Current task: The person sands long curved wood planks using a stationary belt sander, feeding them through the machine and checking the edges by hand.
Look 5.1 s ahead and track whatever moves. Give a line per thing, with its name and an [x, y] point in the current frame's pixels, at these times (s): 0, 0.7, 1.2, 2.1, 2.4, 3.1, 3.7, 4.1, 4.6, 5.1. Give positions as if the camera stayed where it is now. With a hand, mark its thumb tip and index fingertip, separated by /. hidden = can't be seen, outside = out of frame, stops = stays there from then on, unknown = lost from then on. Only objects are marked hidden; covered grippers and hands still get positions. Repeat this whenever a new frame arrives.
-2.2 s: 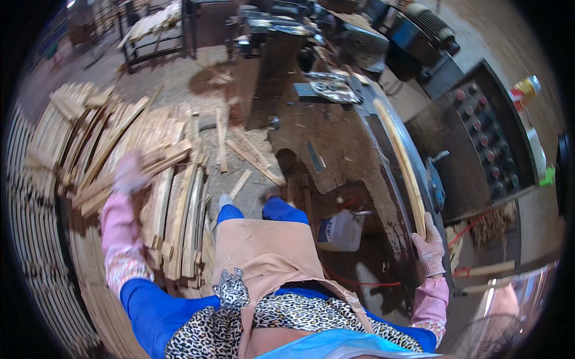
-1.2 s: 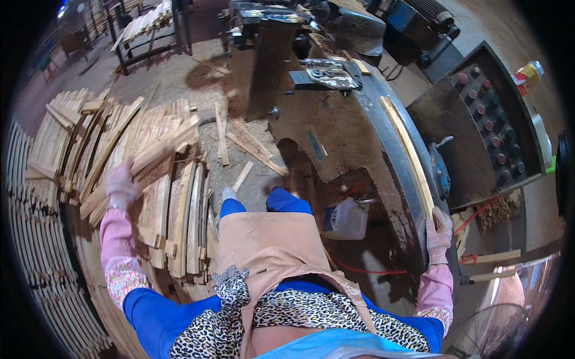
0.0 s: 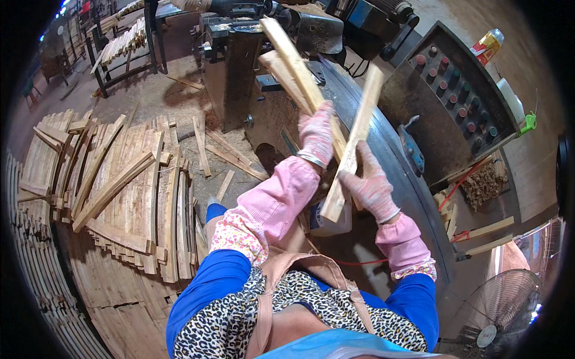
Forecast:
curved wood plank: [356, 139] [352, 96] [331, 75] hidden hidden hidden hidden hidden hidden hidden
curved wood plank: [307, 92] [257, 116] [233, 97] [336, 85] hidden hidden hidden hidden hidden hidden
curved wood plank: [295, 90] [251, 121] [219, 100] [210, 125] [326, 81] [331, 85] hidden hidden hidden hidden
curved wood plank: [110, 188] [110, 188] [110, 188] [110, 188] [110, 188] [163, 104] [375, 134] [338, 79] hidden hidden
curved wood plank: [114, 193] [114, 193] [114, 193] [114, 193] [114, 193] [170, 99] [391, 128] [334, 40] [377, 135] [348, 91]
curved wood plank: [117, 238] [117, 238] [117, 238] [117, 238] [117, 238] [117, 238] [123, 229] [120, 248] [135, 261] [118, 181]
curved wood plank: [119, 232] [119, 232] [119, 232] [119, 232] [119, 232] [119, 232] [126, 224] [121, 241] [144, 259] [120, 181]
left hand: [327, 103]/[322, 104] [265, 116]/[265, 119] [224, 93]/[246, 96] [183, 109]/[201, 105] [156, 150]/[143, 132] [163, 62]/[171, 67] [116, 201]/[96, 202] [106, 234]/[99, 235] [153, 311]/[139, 293] [125, 174]/[103, 154]
right hand: [345, 173]/[361, 144] [383, 143]/[385, 138] [297, 162]/[296, 134] [286, 150]/[285, 130] [371, 150]/[370, 138] [272, 134]/[267, 105] [409, 196]/[421, 179] [362, 99]/[370, 84] [411, 195]/[415, 183] [321, 109]/[322, 97]

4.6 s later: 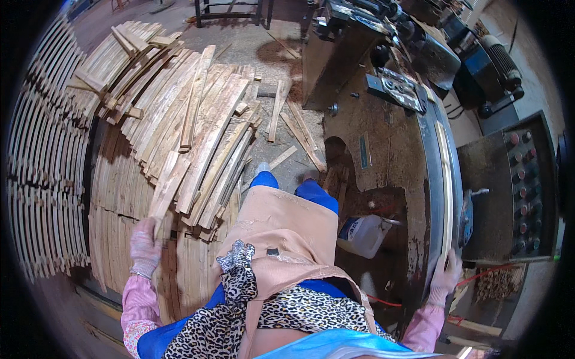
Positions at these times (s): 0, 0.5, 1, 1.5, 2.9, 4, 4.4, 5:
curved wood plank: [446, 188] [443, 134] hidden hidden hidden hidden hidden hidden
curved wood plank: [163, 188] [185, 110] [439, 182] [436, 119] hidden hidden hidden hidden
curved wood plank: [172, 191] [193, 117] [448, 182] [450, 86] hidden hidden hidden hidden
curved wood plank: [193, 94] [193, 94] [193, 94] [193, 94] [443, 141] [426, 91] hidden hidden
curved wood plank: [198, 96] [198, 96] [198, 96] [198, 96] [459, 143] [449, 186] [443, 121] hidden
curved wood plank: hidden hidden [220, 131] [220, 131] [220, 131] [220, 131] [227, 117] [443, 167]
curved wood plank: hidden hidden [213, 128] [213, 128] [213, 128] [215, 121] [224, 112] [452, 167]
left hand: [154, 240]/[149, 219] [195, 108]/[179, 77] [368, 128]/[361, 114] [294, 125]/[286, 116] [356, 148]/[352, 121] [219, 145]/[206, 118] [230, 121]/[223, 110] [290, 92]/[271, 76]
right hand: [442, 260]/[451, 251] [412, 138]/[418, 126] [428, 265]/[449, 248] [442, 145]/[455, 135] [439, 230]/[456, 213] [438, 269]/[448, 258] [443, 162]/[446, 155] [438, 246]/[454, 229]

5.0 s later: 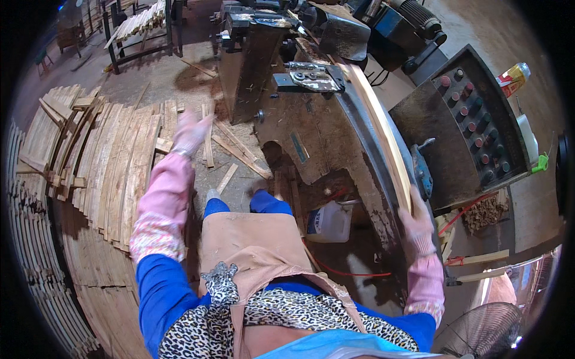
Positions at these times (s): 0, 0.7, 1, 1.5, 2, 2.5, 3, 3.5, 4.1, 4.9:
curved wood plank: [379, 136] [362, 95] [362, 95] hidden hidden hidden hidden hidden hidden hidden
curved wood plank: [388, 133] [368, 67] [394, 159] [360, 95] hidden hidden hidden hidden hidden hidden
curved wood plank: [141, 171] [141, 171] [150, 153] [165, 135] [347, 104] [337, 77] [337, 77] hidden hidden hidden
curved wood plank: [133, 169] [133, 169] [143, 149] [158, 131] [363, 102] [379, 60] [395, 155] [357, 93] hidden hidden
curved wood plank: hidden hidden hidden [132, 168] [132, 168] [132, 168] [139, 161] [145, 147] [379, 142] [345, 85]
curved wood plank: hidden hidden hidden [124, 167] [124, 167] [124, 167] [130, 159] [140, 144] [387, 140] [378, 124]
left hand: [210, 116]/[189, 106] [149, 175]/[139, 154] [148, 177]/[140, 157] [172, 130]/[162, 121] [259, 89]/[244, 77] [197, 142]/[179, 134] [138, 183]/[128, 160] [152, 148]/[146, 143] [259, 109]/[248, 105] [134, 179]/[122, 164]
right hand: [403, 210]/[413, 188] [381, 125]/[388, 112] [414, 225]/[420, 212] [376, 126]/[380, 117] [384, 186]/[395, 156] [383, 115]/[395, 102] [413, 221]/[423, 206] [375, 120]/[377, 114] [406, 219]/[415, 199] [404, 194]/[411, 178]

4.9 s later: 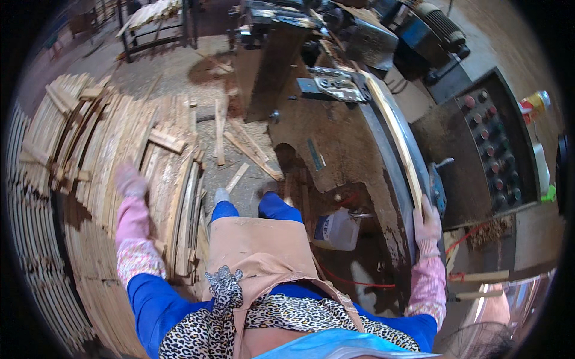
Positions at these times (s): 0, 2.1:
curved wood plank: [128, 155] [411, 172]
left hand: [141, 176]/[129, 159] [127, 180]/[113, 166]
right hand: [417, 212]/[425, 196] [422, 233]/[428, 222]

